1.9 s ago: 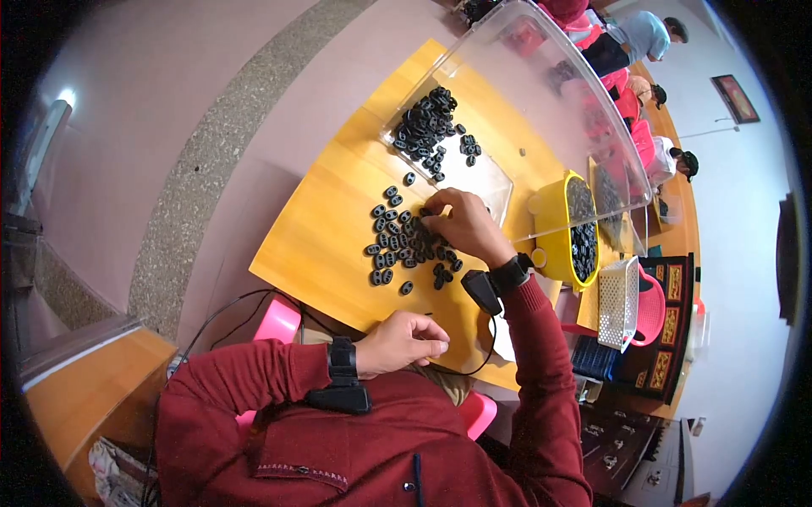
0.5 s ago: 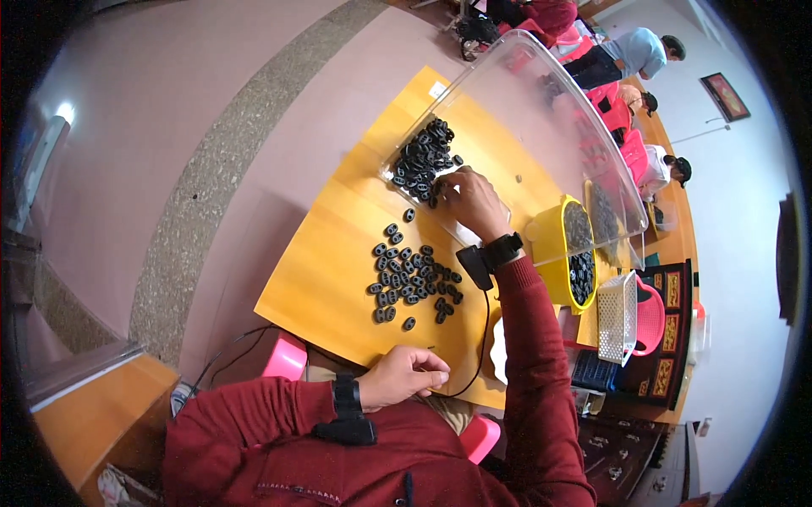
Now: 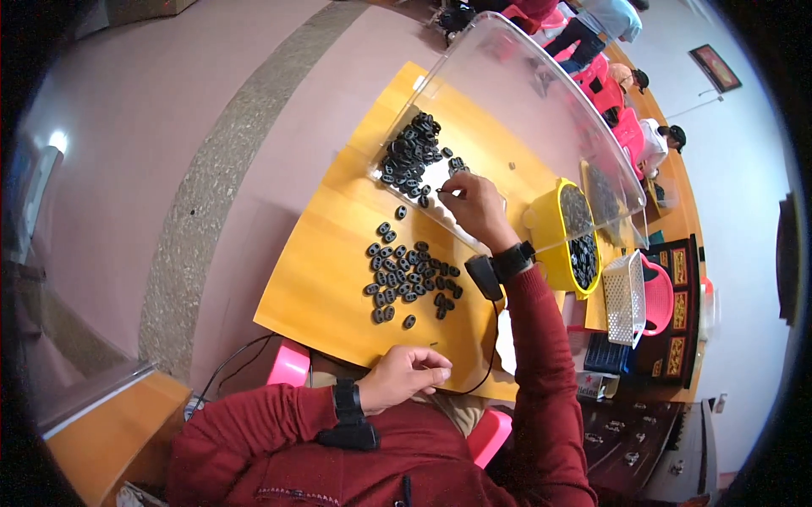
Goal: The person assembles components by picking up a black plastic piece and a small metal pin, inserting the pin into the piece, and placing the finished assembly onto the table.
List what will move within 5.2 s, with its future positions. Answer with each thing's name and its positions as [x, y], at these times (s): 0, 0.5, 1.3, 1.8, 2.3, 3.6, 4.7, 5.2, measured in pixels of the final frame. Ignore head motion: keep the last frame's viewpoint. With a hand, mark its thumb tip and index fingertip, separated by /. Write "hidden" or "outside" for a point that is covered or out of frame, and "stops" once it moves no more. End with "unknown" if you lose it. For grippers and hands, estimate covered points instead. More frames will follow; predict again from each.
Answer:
small black plunger insert: [439, 191] [434, 331] [441, 357] [441, 361] [441, 363] [443, 363] [443, 354] [441, 353]
small metal pin: hidden hidden hidden hidden hidden [496, 346] [446, 352] [443, 351]
left hand: [445, 371]/[449, 370] [429, 340]/[432, 339] [436, 352]/[437, 352] [438, 357]/[438, 351] [438, 360]/[439, 354] [438, 364]/[441, 357] [438, 358]/[441, 349] [438, 358]/[440, 350]
right hand: [444, 199]/[445, 189] [440, 340]/[437, 330] [503, 348]/[508, 343] [527, 323]/[531, 313] [521, 324]/[524, 319] [503, 348]/[497, 347] [454, 354]/[448, 351] [449, 355]/[444, 353]

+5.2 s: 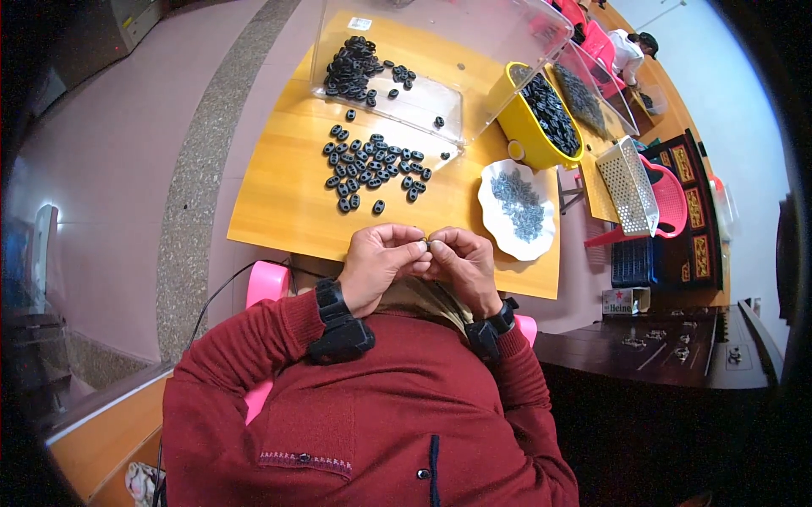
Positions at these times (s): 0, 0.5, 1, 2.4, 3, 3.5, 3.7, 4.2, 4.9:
small black plunger insert: [425, 242] [425, 242] [417, 235] [411, 228] stops
black oval plastic shell: [411, 196] [411, 196] [411, 196] [419, 221] [414, 224] [417, 224] [426, 223] [427, 226] [429, 231]
left hand: [420, 244]/[422, 238] [422, 246]/[422, 239] [412, 238]/[413, 231] [405, 231]/[406, 223] [405, 232]/[405, 223] [404, 231]/[406, 224] stops
right hand: [436, 244]/[431, 244] [434, 244]/[427, 248] [433, 220]/[428, 212] [431, 217]/[422, 223] [422, 231]/[414, 217] [426, 233]/[417, 217] [433, 232]/[425, 216] [437, 234]/[429, 218] [441, 232]/[433, 219]

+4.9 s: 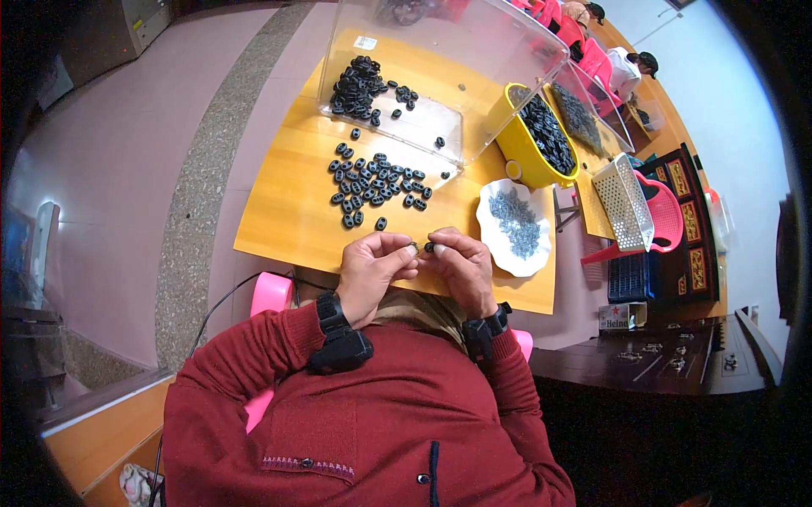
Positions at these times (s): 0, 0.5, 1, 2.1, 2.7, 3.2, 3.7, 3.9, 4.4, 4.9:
left hand: [410, 248]/[411, 244] [411, 249]/[411, 243] [412, 249]/[412, 243] [410, 248]/[412, 243] [413, 251]/[414, 246] [413, 251]/[414, 246] [413, 251]/[414, 247] [414, 251]/[414, 247] [419, 257]/[418, 251] [425, 259]/[426, 253]
right hand: [440, 249]/[433, 236] [426, 262]/[423, 247] [427, 256]/[423, 247] [436, 249]/[432, 235] [437, 248]/[433, 237] [435, 248]/[431, 238] [431, 253]/[426, 243] [431, 253]/[426, 243] [435, 256]/[427, 248] [439, 258]/[432, 252]

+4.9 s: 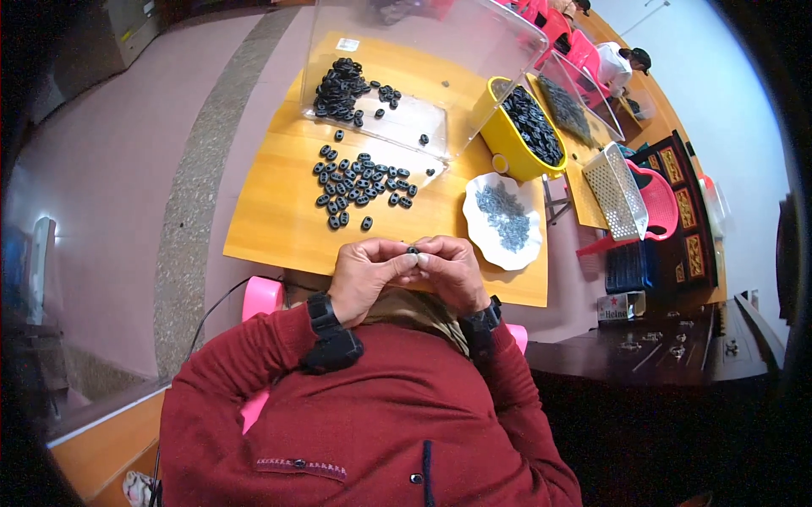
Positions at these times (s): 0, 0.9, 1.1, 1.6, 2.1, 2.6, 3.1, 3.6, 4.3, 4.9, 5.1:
black oval plastic shell: [412, 251] [539, 139] [532, 121] hidden hidden hidden hidden hidden hidden hidden hidden
small black plastic bit: [430, 172] [430, 172] [430, 172] [430, 172] [430, 173] [425, 192] [419, 215] [408, 257] hidden hidden hidden
right hand: [424, 256]/[417, 250] [540, 147]/[537, 139] [535, 126]/[534, 120] [483, 192]/[480, 183] [437, 178]/[436, 172] [432, 188]/[434, 182] [424, 221]/[423, 215] [413, 265]/[409, 251] [542, 251]/[546, 240] [410, 191]/[411, 180] [408, 192]/[409, 182]

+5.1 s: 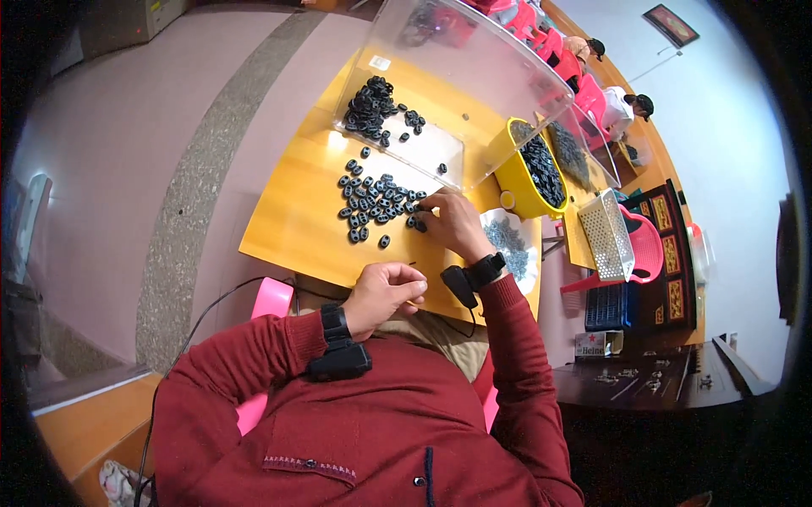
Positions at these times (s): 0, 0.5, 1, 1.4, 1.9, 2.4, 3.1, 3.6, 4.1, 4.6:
right hand: [424, 215]/[425, 206] [427, 222]/[431, 216] [439, 213]/[439, 209] [428, 205]/[429, 197] [410, 216]/[409, 208] [416, 171]/[416, 164] [417, 124]/[408, 117] [407, 120]/[396, 110] [401, 117]/[394, 105] [393, 119]/[389, 110]

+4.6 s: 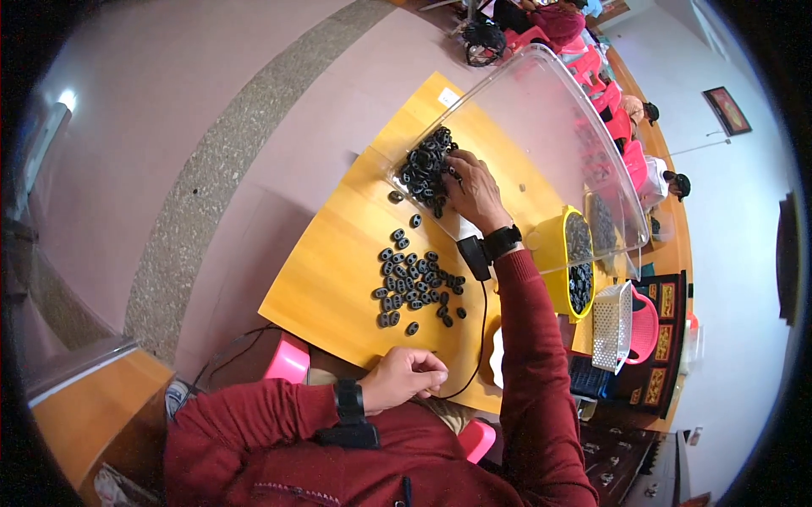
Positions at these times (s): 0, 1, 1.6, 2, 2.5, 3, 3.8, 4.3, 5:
handful of black plastic pieces: [452, 175] [453, 232] [474, 234] [450, 264] [446, 284] [438, 279] stops
small black plunger insert: hidden hidden hidden hidden hidden hidden [449, 297] [436, 347] [436, 354]
left hand: [443, 375]/[444, 378] [445, 378]/[445, 379] [440, 373]/[441, 373] [436, 368]/[438, 368] [437, 371]/[438, 371] [434, 374]/[436, 372] [432, 363]/[434, 359] [431, 350]/[431, 352] [432, 353]/[432, 353]
right hand: [450, 178]/[449, 165] [459, 251]/[451, 238] [478, 241]/[476, 225] [468, 278]/[456, 265] [466, 288]/[459, 278] [459, 282]/[457, 272] [454, 307]/[455, 298] [434, 357]/[435, 345] [490, 364]/[494, 353]

